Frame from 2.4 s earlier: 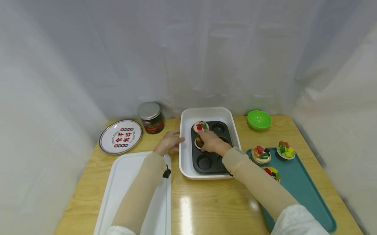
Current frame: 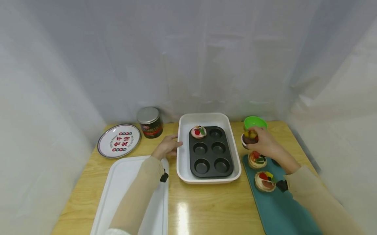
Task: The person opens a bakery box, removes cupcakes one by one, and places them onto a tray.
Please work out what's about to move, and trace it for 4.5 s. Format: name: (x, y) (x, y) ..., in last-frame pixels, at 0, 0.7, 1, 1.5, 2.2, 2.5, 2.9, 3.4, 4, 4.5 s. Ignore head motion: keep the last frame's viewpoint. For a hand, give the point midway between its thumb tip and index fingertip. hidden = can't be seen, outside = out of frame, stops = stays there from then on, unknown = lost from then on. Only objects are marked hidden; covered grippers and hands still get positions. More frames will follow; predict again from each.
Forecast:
chocolate cupcake with yellow fruit topping: (250, 138) (280, 150) (289, 158) (294, 170) (291, 175) stops
right hand: (240, 136) (268, 147) (277, 155) (281, 167) (279, 171) (279, 172) (273, 154) (248, 131) (228, 123) (210, 124)

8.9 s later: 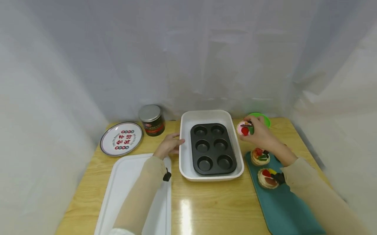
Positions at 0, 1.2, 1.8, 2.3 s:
pink frosted cupcake with strawberry: (245, 129) (292, 168) (296, 191) (294, 198)
right hand: (235, 128) (278, 163) (282, 184) (280, 191)

